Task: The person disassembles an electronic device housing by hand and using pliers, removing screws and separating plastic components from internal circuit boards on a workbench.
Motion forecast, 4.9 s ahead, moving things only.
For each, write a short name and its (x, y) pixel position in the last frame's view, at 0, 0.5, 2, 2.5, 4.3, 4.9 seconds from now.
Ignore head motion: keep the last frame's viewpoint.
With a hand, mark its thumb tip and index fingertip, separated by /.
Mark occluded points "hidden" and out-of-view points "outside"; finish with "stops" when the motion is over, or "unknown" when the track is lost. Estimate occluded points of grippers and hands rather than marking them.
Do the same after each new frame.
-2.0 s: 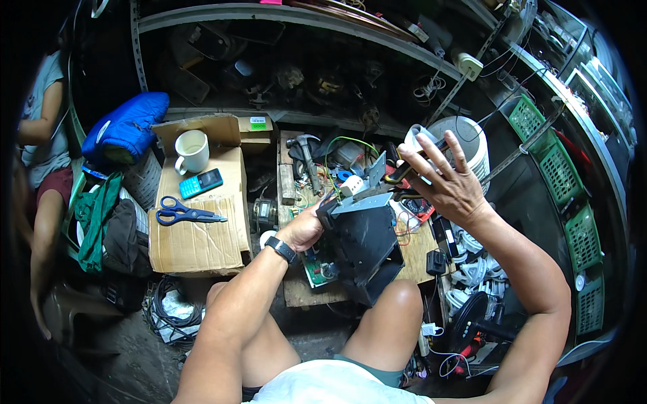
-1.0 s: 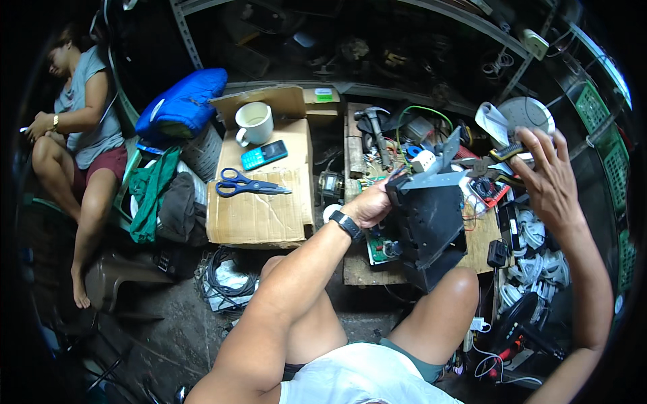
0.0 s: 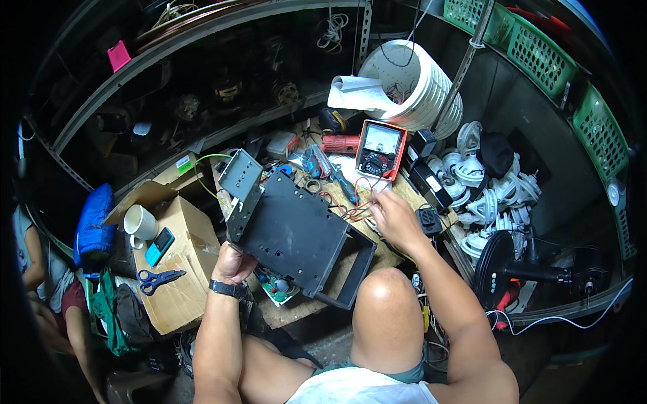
blue and black screwdriver: (344, 186) (346, 171) (300, 137) (281, 138) (298, 134) (314, 130)
grey metal bracket with socket: (241, 188) (260, 184) (264, 188) stops
right hand: (372, 211)/(373, 201) (349, 180)/(364, 169) (349, 57)/(380, 35) (369, 45)/(352, 36) (422, 35)/(346, 45) (424, 48)/(330, 60)

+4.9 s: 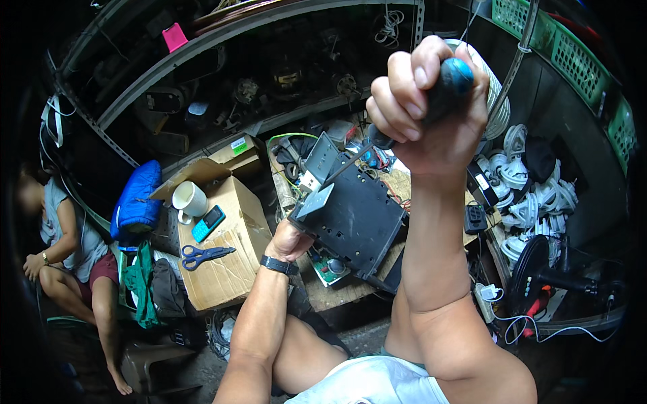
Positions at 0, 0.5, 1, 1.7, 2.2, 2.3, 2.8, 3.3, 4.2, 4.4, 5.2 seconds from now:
blue and black screwdriver: (421, 109) (426, 99) (410, 116) (420, 113) (407, 118) (400, 110) (428, 110) (400, 103) (397, 105) (402, 108) (442, 113)
grey metal bracket with socket: (318, 176) (316, 174) (319, 185) (319, 174) (329, 185) (327, 178) (321, 177) (320, 172) (319, 170) (318, 171) (311, 162)
left hand: (311, 211)/(321, 199) (311, 210)/(322, 199) (311, 212)/(322, 198) (312, 212)/(323, 198) (315, 211)/(326, 197) (315, 209)/(326, 197) (310, 210)/(322, 199) (312, 211)/(322, 197) (307, 226)/(294, 181) (318, 214)/(288, 179) (314, 191)/(301, 176)
right hand: (490, 55)/(422, 56) (498, 68)/(437, 69) (507, 74)/(447, 51) (511, 79)/(447, 66) (514, 78)/(447, 52) (498, 57)/(431, 45) (501, 71)/(419, 50) (347, 109)/(371, 94) (356, 136)/(363, 108) (365, 137)/(372, 109) (401, 129)/(404, 107)

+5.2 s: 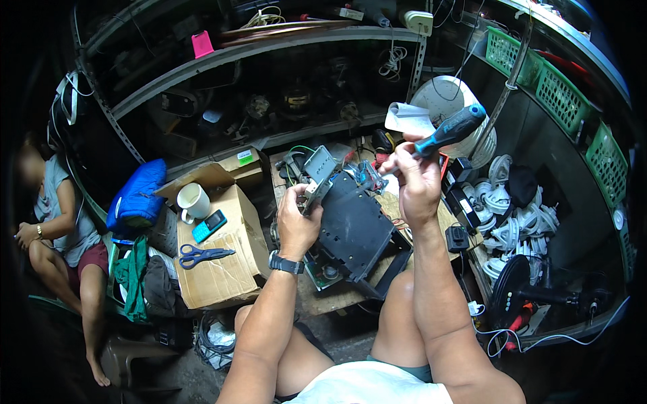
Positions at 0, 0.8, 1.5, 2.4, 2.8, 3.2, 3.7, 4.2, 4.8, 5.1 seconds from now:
black plastic housing: (354, 228) (360, 228) (367, 227) (339, 227) (338, 224) (340, 220) (340, 219) (347, 220) (351, 227) (353, 232)
blue and black screwdriver: (433, 141) (340, 177) (344, 190) (350, 215) (350, 212) (358, 209) (358, 209) (368, 211) (411, 208) (429, 206)
grey metal bracket with socket: (318, 176) (315, 171) (317, 171) (287, 169) (284, 185) (296, 199) stops
left hand: (317, 202)/(306, 188) (311, 213)/(308, 187) (320, 214)/(320, 198) (279, 190)/(281, 186) (277, 193)/(277, 191) (263, 218)/(266, 217) (272, 188)/(269, 184) (326, 166)/(325, 162) (309, 191)/(302, 184) (313, 224)/(303, 226)
right hand: (399, 152)/(402, 135) (321, 197)/(334, 182) (325, 205)/(333, 196) (332, 242)/(351, 221) (330, 242)/(354, 217) (334, 241)/(353, 222) (336, 241)/(355, 222) (348, 232)/(360, 224) (408, 220)/(403, 219) (421, 217)/(417, 218)

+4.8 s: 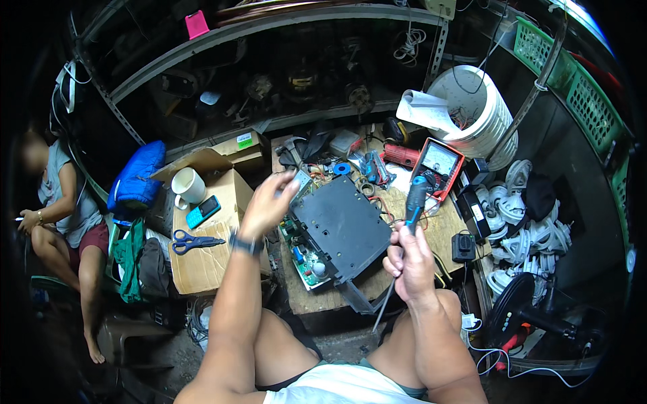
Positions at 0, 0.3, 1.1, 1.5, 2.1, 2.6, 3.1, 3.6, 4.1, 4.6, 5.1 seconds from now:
black plastic housing: (342, 230) (343, 236) (347, 237) (348, 237) (342, 239) (344, 244) (342, 244) (338, 241) (339, 239) (342, 237) (347, 242)
yellow and black pliers: (441, 269) (441, 269) (441, 269) (441, 269) (441, 269) (441, 269) (441, 269) (441, 269) (423, 254) (430, 267) (449, 242)
blue and black screwdriver: (412, 214) (433, 214) (447, 190) (416, 194) (417, 212) stops
left hand: (301, 184)/(296, 175) (303, 221)/(296, 220) (311, 224)/(305, 209) (309, 217)/(309, 214) (313, 219)/(306, 216) (301, 221)/(303, 222) (306, 216)/(316, 215) (308, 215)/(324, 212) (311, 214)/(323, 212) (313, 210)/(327, 209) (318, 215)/(326, 212)
right hand: (406, 229)/(401, 227) (421, 227)/(417, 227) (445, 205)/(450, 196) (417, 207)/(427, 190) (423, 223)/(434, 206) outside/(327, 403) outside (357, 345)/(335, 323) (428, 285)/(435, 261) (439, 274)/(436, 264) (455, 281)/(446, 243)

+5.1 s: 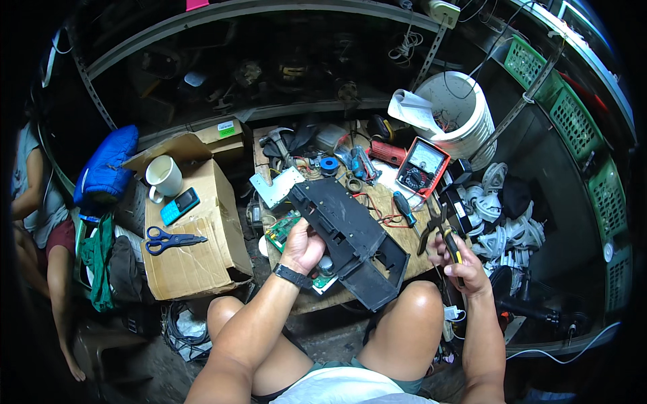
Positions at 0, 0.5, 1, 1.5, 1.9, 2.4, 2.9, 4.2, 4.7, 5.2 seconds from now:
black plastic housing: (349, 237) (349, 236) (350, 236) (349, 234) (349, 231) (347, 227) (349, 221) (359, 219) stops
yellow and black pliers: (446, 236) (443, 208) (367, 222) (367, 216) (372, 218) (370, 214) (367, 208) (373, 188) stops
left hand: (311, 210)/(320, 207) (313, 206)/(329, 206) (316, 201)/(325, 200) (322, 203)/(333, 200) (323, 202)/(333, 197) (318, 202)/(333, 197) (321, 201)/(341, 195) (326, 196)/(346, 188) (326, 196)/(345, 188) (330, 194)/(350, 187)
right hand: (452, 273)/(441, 238) (450, 248)/(445, 234) (389, 251)/(381, 231) (389, 246)/(377, 222) (394, 249)/(383, 222) (400, 246)/(391, 224) (403, 237)/(395, 216) (409, 225)/(401, 202) stops

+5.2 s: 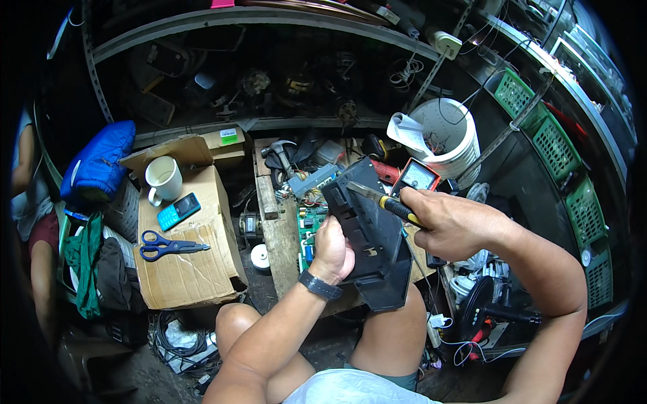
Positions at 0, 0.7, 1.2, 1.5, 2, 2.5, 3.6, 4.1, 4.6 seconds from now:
yellow and black pliers: (387, 202) (391, 176) (408, 174) (409, 179) (408, 175) (401, 177) (407, 190) (402, 203) (398, 208)
left hand: (341, 208)/(360, 201) (350, 207)/(370, 200) (351, 205)/(371, 198) (352, 206)/(372, 196) (352, 206)/(372, 198) (351, 206)/(372, 197) (350, 209)/(371, 201) stops
right hand: (421, 233)/(415, 213) (427, 203)/(414, 187) (458, 187)/(436, 174) (462, 188)/(436, 172) (460, 185)/(438, 171) (450, 167)/(432, 165) (448, 215)/(440, 199) (436, 235)/(430, 218) (436, 243)/(426, 218)

